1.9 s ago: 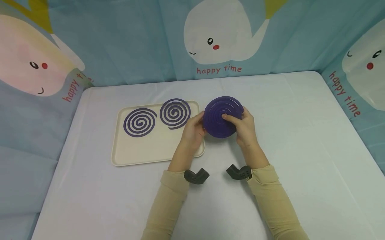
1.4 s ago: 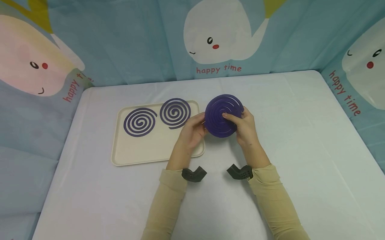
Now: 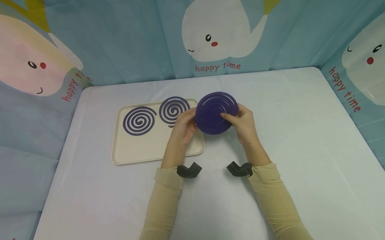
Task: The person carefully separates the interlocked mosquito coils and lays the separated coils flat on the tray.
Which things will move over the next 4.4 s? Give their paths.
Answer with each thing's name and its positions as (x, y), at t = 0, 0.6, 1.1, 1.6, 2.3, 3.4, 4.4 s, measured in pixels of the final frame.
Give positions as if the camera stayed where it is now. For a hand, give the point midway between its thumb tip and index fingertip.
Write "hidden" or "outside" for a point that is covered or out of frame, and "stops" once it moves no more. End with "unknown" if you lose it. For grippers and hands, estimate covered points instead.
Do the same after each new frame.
left hand: (194, 111) (195, 111) (197, 108) (204, 112) (206, 112) (205, 112) (196, 109)

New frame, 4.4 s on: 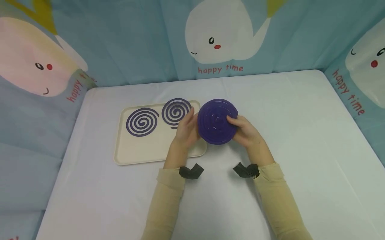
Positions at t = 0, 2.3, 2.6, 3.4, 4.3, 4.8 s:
purple spiral mosquito coil: (217, 121) (212, 119) (211, 118) (214, 113) (218, 120) (219, 120)
purple spiral mosquito coil: (218, 121) (214, 118) (213, 118) (215, 113) (219, 120) (220, 120)
left hand: (198, 111) (195, 114) (195, 114) (202, 112) (208, 116) (209, 115)
right hand: (219, 116) (228, 112) (221, 115) (223, 113) (219, 118) (220, 118)

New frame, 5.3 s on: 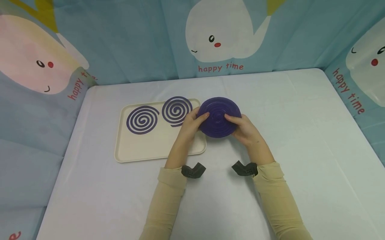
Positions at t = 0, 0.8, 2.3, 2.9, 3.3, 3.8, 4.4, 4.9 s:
left hand: (206, 112) (209, 113) (206, 116) (206, 120) (209, 117) (204, 117) (201, 115) (204, 110)
right hand: (220, 115) (221, 113) (224, 111) (222, 112) (220, 112) (220, 111) (228, 107) (225, 108)

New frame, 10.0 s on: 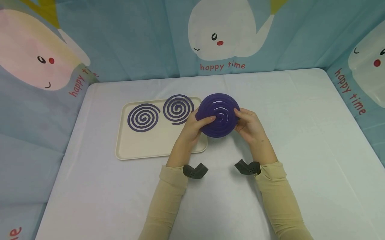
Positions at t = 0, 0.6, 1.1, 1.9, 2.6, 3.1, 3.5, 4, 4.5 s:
left hand: (210, 112) (206, 108) (205, 111) (195, 106) unknown

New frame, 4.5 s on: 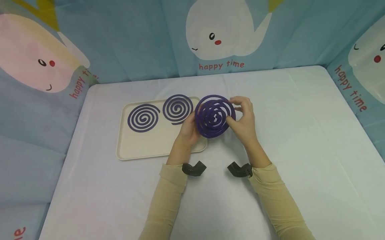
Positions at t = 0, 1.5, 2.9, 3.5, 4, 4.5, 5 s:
purple spiral mosquito coil: (212, 119) (211, 116) (208, 114) (199, 110) (194, 112) (180, 120) (159, 133)
purple spiral mosquito coil: (215, 116) (215, 127) (216, 136) (227, 117) (232, 109) (232, 113) (214, 120)
left hand: (197, 108) (202, 112) (198, 109) (188, 104) (183, 107) (169, 115) (148, 128)
right hand: (226, 109) (225, 124) (220, 135) (230, 115) (235, 104) (235, 108) (217, 116)

